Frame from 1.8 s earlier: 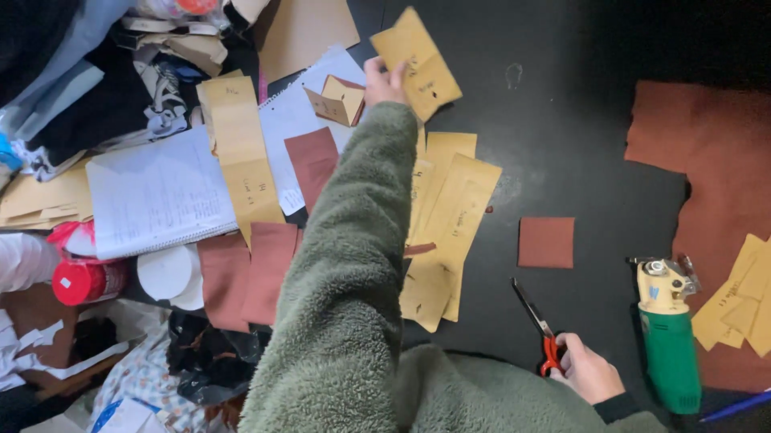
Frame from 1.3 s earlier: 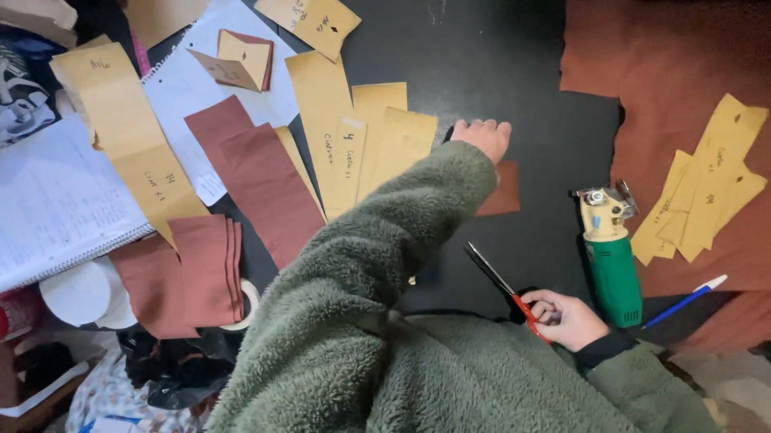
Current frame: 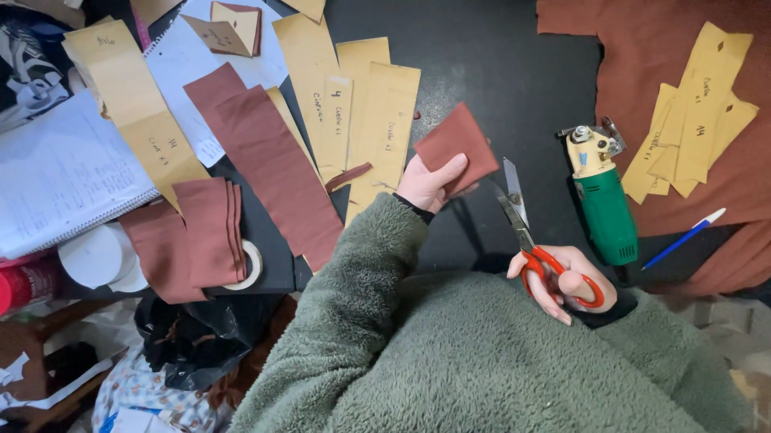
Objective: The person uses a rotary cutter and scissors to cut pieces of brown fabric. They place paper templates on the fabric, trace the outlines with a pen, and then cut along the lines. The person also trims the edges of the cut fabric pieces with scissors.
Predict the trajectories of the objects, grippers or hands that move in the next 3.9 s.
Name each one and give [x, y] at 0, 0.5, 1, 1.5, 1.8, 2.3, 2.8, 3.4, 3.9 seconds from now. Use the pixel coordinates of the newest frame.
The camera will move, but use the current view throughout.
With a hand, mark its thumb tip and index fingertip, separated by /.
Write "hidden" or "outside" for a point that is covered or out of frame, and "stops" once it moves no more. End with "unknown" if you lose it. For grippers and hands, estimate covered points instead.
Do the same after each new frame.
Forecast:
red-handled scissors: [526, 238] [532, 231] [540, 229] [536, 224] [528, 220] [535, 204] [529, 205] [456, 192] [420, 199]
green electric rotary cutter: [600, 192] [600, 192] [600, 192] [600, 192] [600, 192] [600, 192] [600, 192] [600, 192] [573, 176]
small folded brown fabric square: [458, 148] [478, 172] [489, 189] [491, 201] [485, 197] [459, 186] outside stops
left hand: [458, 157]/[462, 133] [481, 192]/[488, 158] [493, 211]/[503, 177] [493, 225]/[509, 190] [489, 220]/[505, 184] [464, 198]/[472, 167] [321, 38]/[272, 15] [396, 179]/[399, 169] [401, 188]/[405, 181]
right hand: [574, 274]/[512, 273] [575, 269]/[505, 255] [567, 267]/[496, 243] [567, 269]/[505, 247] [552, 257]/[509, 249] [557, 231]/[519, 225] [531, 228]/[512, 222] [463, 229]/[461, 208] [557, 214]/[605, 182]

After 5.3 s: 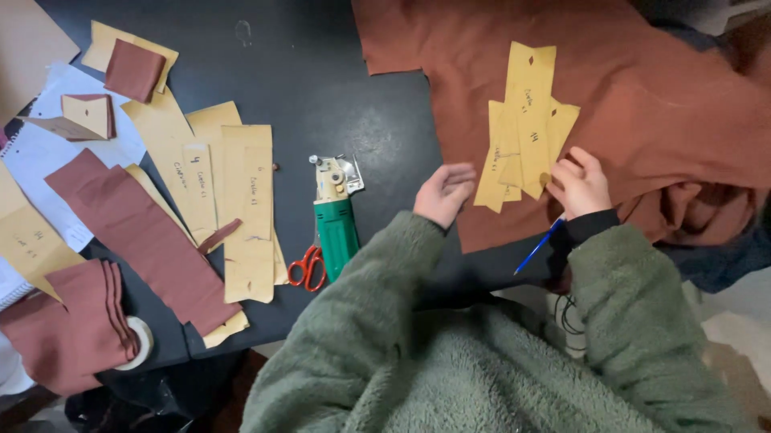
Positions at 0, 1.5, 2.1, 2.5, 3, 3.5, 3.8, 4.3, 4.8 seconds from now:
blue and white pen: [538, 245] [538, 245] [538, 245] [491, 243] [488, 231] [481, 221] [486, 217] [484, 223] [487, 224]
bunch of paper templates marked 14: [526, 130] [277, 101] stops
large brown fabric sheet: [590, 102] [580, 117] [554, 111] [476, 81] stops
long paper template marked 8: [212, 121] [212, 121] [212, 121] [212, 121] [212, 121] [212, 121] [212, 121] [212, 121] [227, 212]
long paper template marked 6: [247, 213] [247, 213] [247, 213] [247, 213] [247, 213] [223, 214] [196, 222] [217, 194] [281, 178]
small paper template marked 6: [257, 192] [257, 192] [257, 192] [257, 192] [257, 192] [226, 196] [201, 207] [227, 185] [297, 155]
left hand: [470, 185]/[468, 170] [478, 253]/[477, 235] [466, 243]/[471, 238] [430, 226]/[422, 224] [293, 251]/[246, 251] [263, 246]/[245, 250] [232, 263]/[199, 261] [237, 256]/[220, 252] [285, 254]/[246, 254]
right hand: [558, 169]/[572, 151] outside/[760, 181] [699, 203]/[719, 205] [533, 226]/[527, 204] [534, 212]/[534, 201] [530, 206]/[530, 192] stops

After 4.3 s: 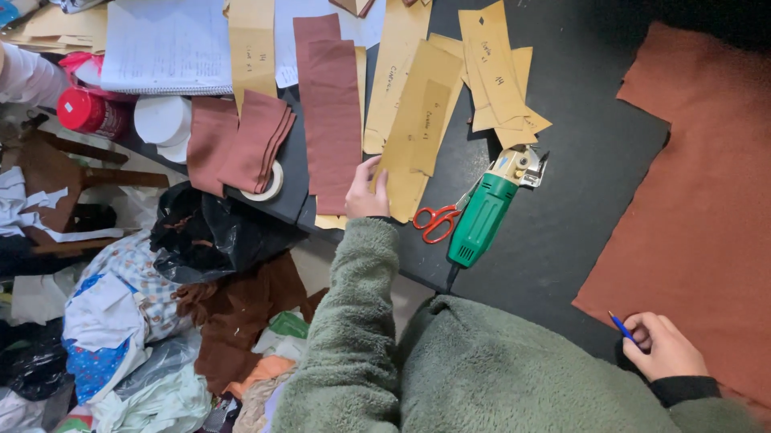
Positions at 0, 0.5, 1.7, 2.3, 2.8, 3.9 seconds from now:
blue and white pen: [622, 327] [629, 331] [663, 385] [651, 344] [653, 339] [651, 323]
long paper template marked 8: [410, 192] [419, 135] outside [685, 276] [682, 266] [682, 260]
long paper template marked 6: [419, 114] [453, 140] stops
small paper template marked 6: [431, 114] [482, 135] stops
left hand: [383, 172]/[375, 157] [404, 199]/[375, 173] [603, 318]/[618, 299] [581, 310]/[580, 304] [566, 310]/[556, 304] [632, 264]/[664, 229]
right hand: [623, 341]/[631, 329] [630, 343]/[637, 329] [677, 347]/[673, 342] [633, 334]/[671, 316] [633, 329]/[665, 309] [677, 323]/[683, 313]

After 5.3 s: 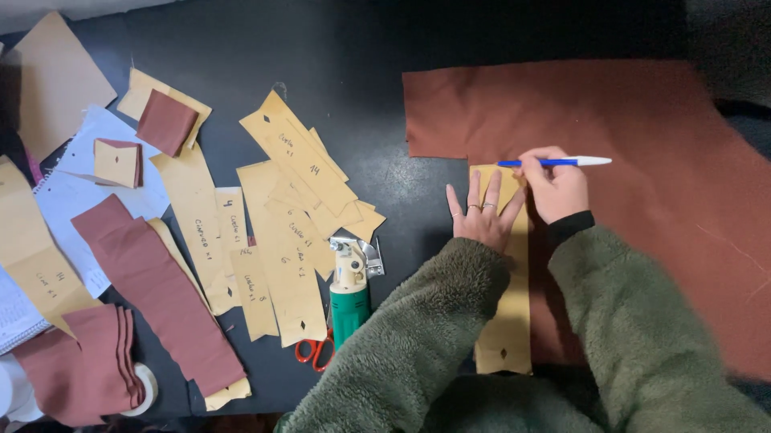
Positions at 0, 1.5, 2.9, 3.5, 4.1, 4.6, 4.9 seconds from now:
green electric rotary cutter: [351, 295] [351, 295] [388, 305] [416, 322] outside outside outside
blue and white pen: [554, 162] [531, 393] [530, 417] stops
long paper template marked 8: [506, 271] [499, 262] [186, 374] [195, 365] stops
left hand: [509, 214]/[518, 192] [510, 341]/[515, 280] outside [326, 412]/[329, 403] [497, 390]/[510, 383] [496, 388]/[524, 383] [493, 388]/[521, 384]
right hand: [528, 159]/[525, 161] [530, 323]/[532, 309] [379, 326]/[399, 270] [407, 348]/[427, 294] outside outside outside

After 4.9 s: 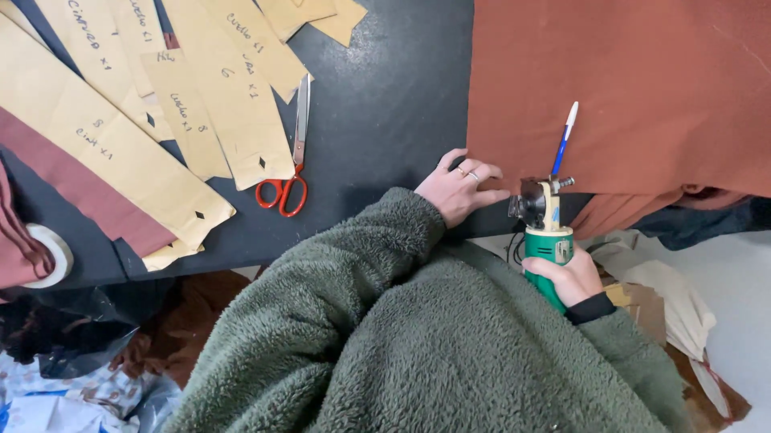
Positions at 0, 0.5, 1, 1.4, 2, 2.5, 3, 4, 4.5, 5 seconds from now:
green electric rotary cutter: [548, 244] [549, 224] [551, 202] [552, 180] [560, 130] [571, 81] [579, 33] outside outside outside
long brown fabric strip: hidden hidden hidden hidden [499, 131] [499, 109] [503, 96] [501, 34] [505, 23] [504, 13]
left hand: [475, 198]/[505, 193] [477, 198]/[503, 195] [477, 199]/[499, 199] [482, 207]/[492, 200] [484, 202]/[484, 199] [484, 193]/[483, 191] [482, 189]/[487, 187] [459, 161]/[461, 156] [451, 159]/[463, 148] [462, 148]/[471, 139]
right hand: [531, 262]/[534, 256] [530, 240]/[531, 228] [533, 208]/[536, 201] [534, 187]/[537, 181] [543, 138]/[547, 134] [554, 91]/[557, 91] [560, 44]/[560, 50] outside outside outside

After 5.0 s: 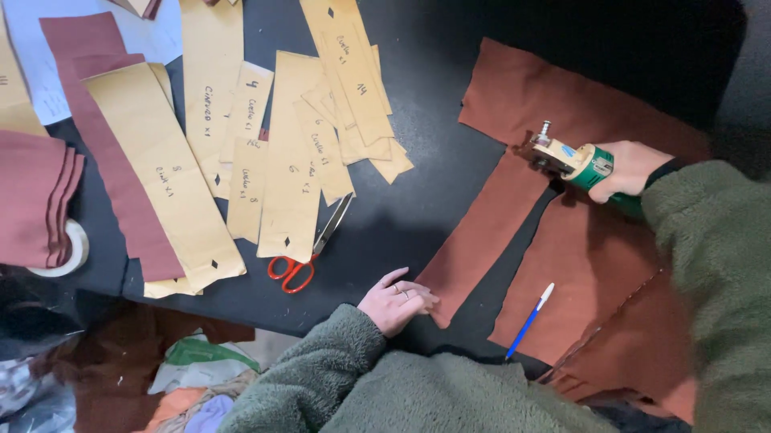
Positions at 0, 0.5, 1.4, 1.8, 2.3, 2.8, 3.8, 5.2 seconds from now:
green electric rotary cutter: [587, 167] [566, 179] [481, 321] [477, 291] [469, 282] [446, 277] stops
blue and white pen: [530, 321] [530, 321] [530, 321] [530, 321] [530, 321] [530, 321] [581, 359] [569, 330]
long paper template marked 6: [293, 160] [293, 160] [293, 160] [293, 160] [293, 160] [297, 164] [548, 280] [548, 267]
long brown fabric strip: [479, 238] [430, 303] [164, 204] [160, 179] stops
left hand: [419, 311]/[428, 307] [410, 336]/[417, 326] [222, 290]/[218, 286] [261, 231]/[255, 231] [286, 215]/[282, 214] [308, 190]/[272, 162] [515, 303]/[512, 282] unknown
right hand: [598, 199]/[582, 168] [570, 205]/[556, 171] [476, 317]/[483, 297] [463, 302]/[505, 293] [457, 299]/[502, 280] [544, 311]/[575, 321] [529, 326]/[540, 316] [527, 320]/[543, 309]

